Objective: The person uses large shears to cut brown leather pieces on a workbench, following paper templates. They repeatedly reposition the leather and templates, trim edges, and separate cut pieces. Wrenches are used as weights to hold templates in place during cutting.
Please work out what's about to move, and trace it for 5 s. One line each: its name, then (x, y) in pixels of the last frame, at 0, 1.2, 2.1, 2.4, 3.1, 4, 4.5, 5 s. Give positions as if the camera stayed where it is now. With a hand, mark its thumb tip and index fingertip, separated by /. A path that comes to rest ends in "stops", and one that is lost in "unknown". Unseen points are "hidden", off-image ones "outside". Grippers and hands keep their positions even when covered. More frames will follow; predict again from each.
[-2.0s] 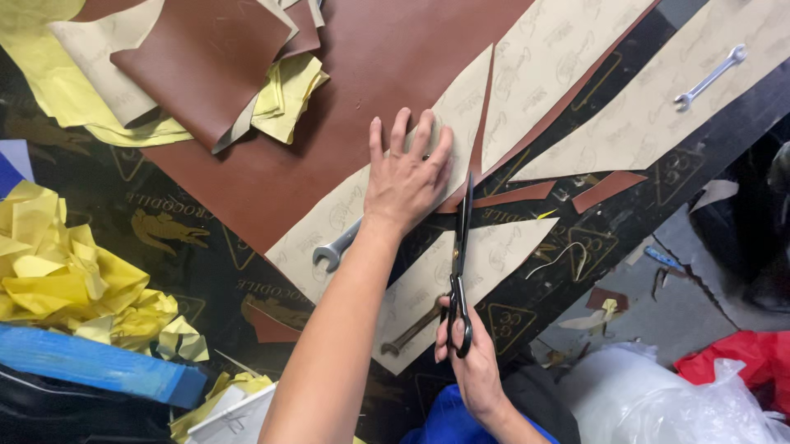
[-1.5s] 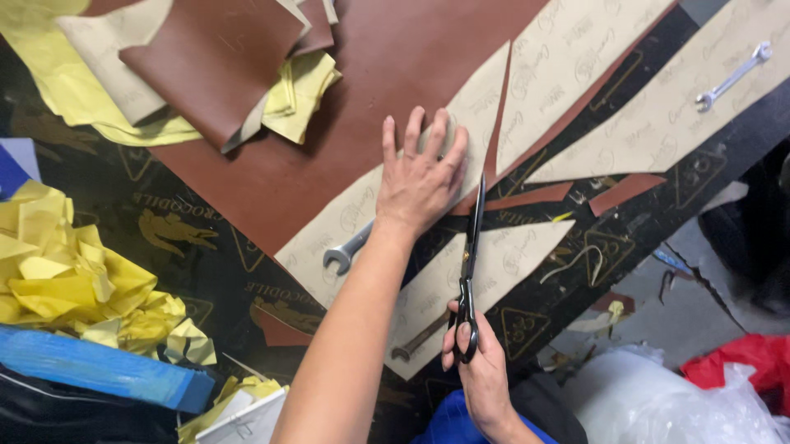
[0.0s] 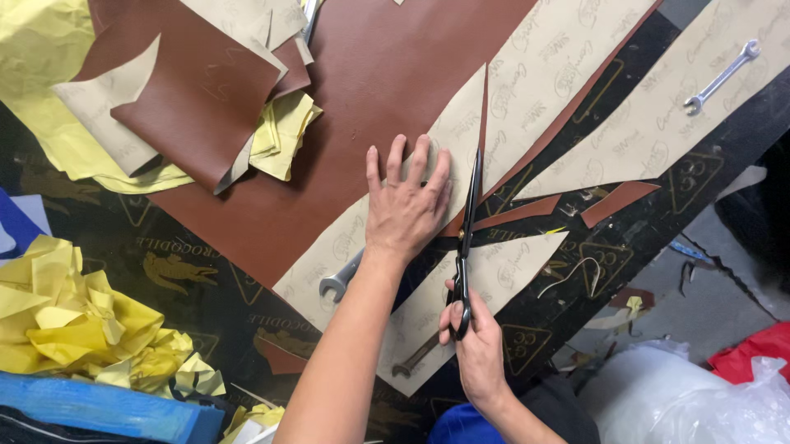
large black shears: (464, 244) (476, 194) (482, 176) (482, 177) (482, 173) (605, 155) (628, 134) (664, 97)
left hand: (446, 187)/(444, 151) (445, 183)/(442, 146) (442, 187)/(442, 150) (444, 187)/(443, 150) (445, 188)/(444, 149) (473, 200)/(458, 168) (486, 206)/(469, 178) (499, 204)/(482, 180)
right hand: (456, 301)/(445, 283) (473, 253)/(460, 238) (480, 232)/(467, 216) (480, 234)/(465, 217) (477, 231)/(465, 213) (681, 177)/(622, 196) (745, 126)/(687, 160) outside/(733, 109)

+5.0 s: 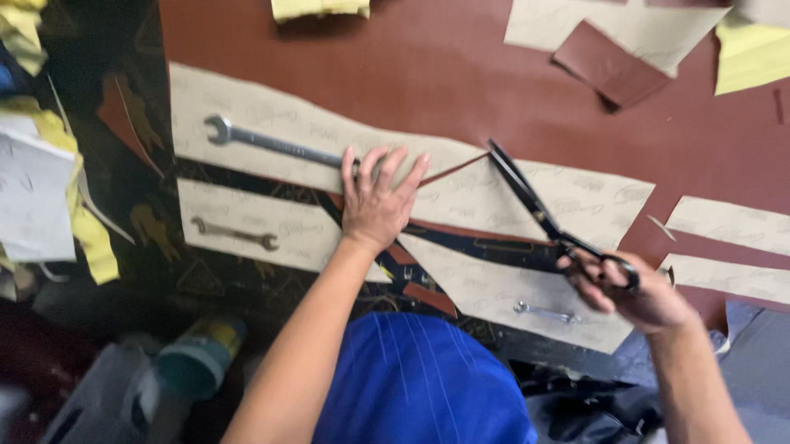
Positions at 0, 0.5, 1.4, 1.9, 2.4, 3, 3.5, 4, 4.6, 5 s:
large black shears: (552, 226) (592, 193) (572, 174) (573, 172) (542, 177) (508, 183) (501, 188) (483, 189) (451, 178) (489, 181)
left hand: (414, 188)/(427, 159) (419, 197)/(433, 172) (425, 205)/(430, 181) (425, 206)/(429, 187) (405, 215)/(359, 169) (398, 222)/(359, 171) (393, 223)/(341, 155) (401, 222)/(322, 159) (409, 225)/(334, 161) (389, 187)/(328, 165)
right hand: (612, 264)/(564, 265) (665, 221)/(628, 204) (656, 203)/(614, 184) (648, 199)/(611, 179) (607, 204)/(581, 192) (564, 211)/(541, 195) (552, 224)/(532, 213) (525, 230)/(512, 218) (497, 220)/(481, 203) (540, 220)/(524, 201)

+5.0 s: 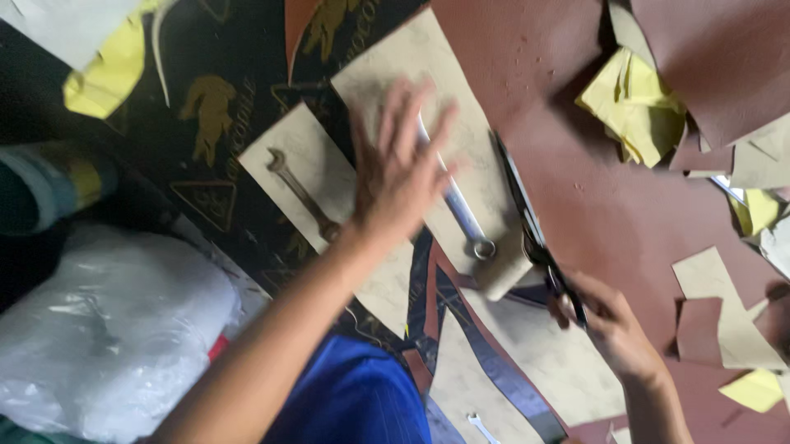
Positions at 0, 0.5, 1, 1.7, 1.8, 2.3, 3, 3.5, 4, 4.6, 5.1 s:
large black shears: (535, 234) (528, 230) (534, 221) (523, 190) (522, 183) (633, 161) (548, 318) (524, 294) (504, 264) (502, 257) (499, 249)
large pointed template with leather piece: (459, 154) (459, 154) (459, 154) (459, 154) (459, 154) (459, 154) (450, 94) (478, 104) stops
large silver wrench: (438, 173) (438, 173) (438, 173) (438, 173) (438, 173) (438, 173) (442, 104) (463, 94) stops
left hand: (467, 170)/(454, 100) (453, 137)/(441, 85) (471, 160)/(455, 102) (472, 171)/(452, 109) (471, 173)/(452, 113) (474, 122)/(454, 57) (371, 9)/outside (436, 139)/(438, 127) (448, 198)/(454, 182) (452, 206)/(456, 196) (455, 211)/(463, 199)
right hand: (560, 299)/(543, 271) (551, 294)/(532, 262) (550, 289)/(531, 246) (541, 259)/(525, 230) (541, 247)/(524, 217) (629, 269)/(595, 242) (558, 373)/(527, 346) (544, 344)/(523, 326) (524, 319)/(509, 290) (524, 312)/(509, 287) (522, 304)/(503, 276)

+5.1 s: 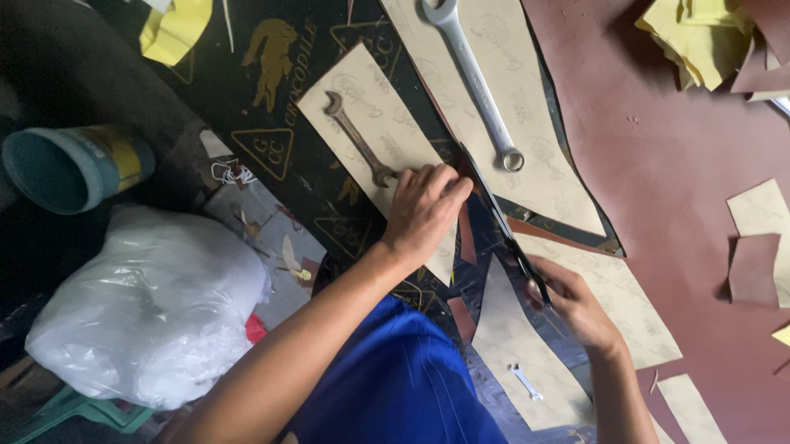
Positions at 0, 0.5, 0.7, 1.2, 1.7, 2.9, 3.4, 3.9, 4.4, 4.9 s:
large black shears: (506, 232) (493, 216) (493, 215) (478, 202) (466, 189) (446, 148) (438, 135) (416, 136) (578, 174) (556, 263)
left hand: (461, 193)/(468, 181) (458, 201)/(465, 188) (459, 203)/(466, 190) (450, 202)/(455, 193) (444, 212)/(455, 200) (446, 215)/(456, 200) (442, 219)/(451, 205) (438, 218)/(447, 206) (337, 214)/(337, 209) (240, 83)/(229, 49)
right hand: (529, 285)/(511, 258) (518, 274)/(505, 247) (521, 276)/(507, 248) (505, 260)/(493, 237) (490, 244)/(477, 220) (471, 197)/(461, 180) (458, 186)/(451, 165) (450, 189)/(446, 166) (564, 227)/(547, 215) (532, 297)/(521, 279)

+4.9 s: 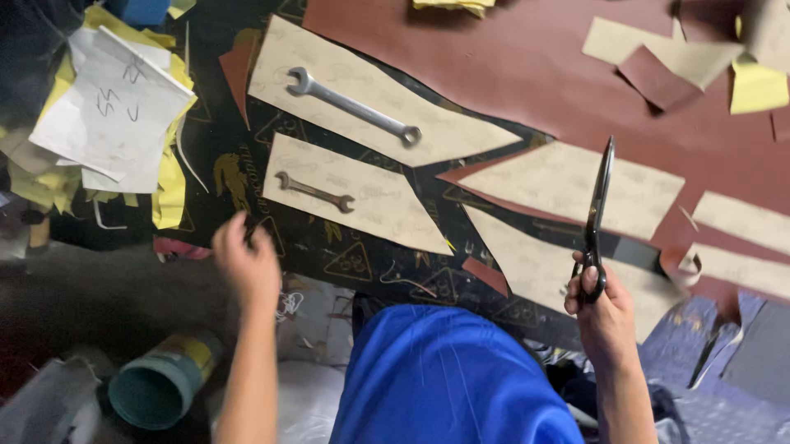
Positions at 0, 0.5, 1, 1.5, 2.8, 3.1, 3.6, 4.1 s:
large black shears: (595, 226) (583, 262) (547, 262) (523, 247) (498, 231) (481, 238) (483, 242) (509, 246)
small pointed template with leather piece: (348, 195) (323, 167) (306, 167) (310, 151) (311, 145) (319, 145) (305, 149) (333, 141)
rusty brown wrench: (315, 192) (284, 164) (260, 171) (268, 153) (268, 147) (268, 147) (254, 151) (273, 142)
left hand: (260, 234)/(242, 217) (244, 153)/(229, 153) (223, 174)/(201, 154) (401, 199)/(404, 173) (342, 149)/(342, 151) (254, 115)/(242, 96) (380, 173)/(394, 150) (378, 119)/(394, 113)
right hand: (590, 270)/(574, 258) (576, 300)/(561, 285) (537, 297)/(523, 283) (512, 286)/(501, 272) (491, 267)/(480, 258) (487, 284)/(474, 272) (484, 291)/(473, 277) (498, 290)/(483, 274)

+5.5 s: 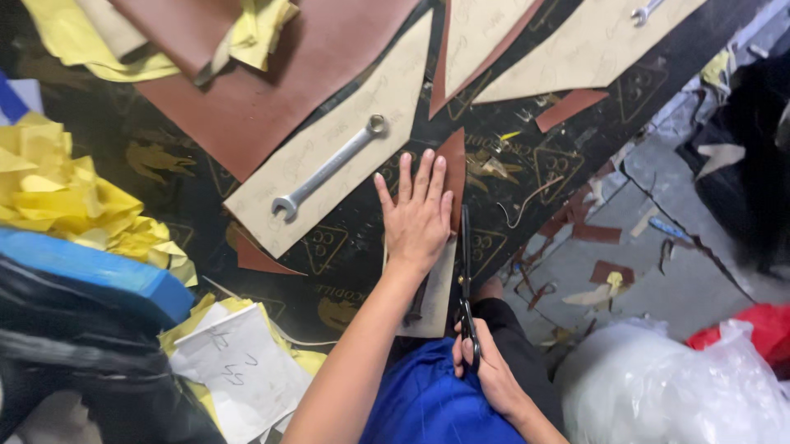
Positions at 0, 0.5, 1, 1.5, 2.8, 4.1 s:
large black shears: (465, 290) (453, 294) (454, 300) (451, 284) (451, 271) (449, 249)
left hand: (448, 196)/(440, 160) (440, 203)/(434, 169) (438, 208)/(434, 174) (437, 207)/(432, 173) (433, 207)/(428, 172) (430, 209)/(425, 174)
right hand: (464, 339)/(454, 331) (447, 345)/(442, 331) (448, 348)/(443, 333) (441, 338)/(441, 323) (439, 320)/(439, 307) (438, 292)/(437, 279)

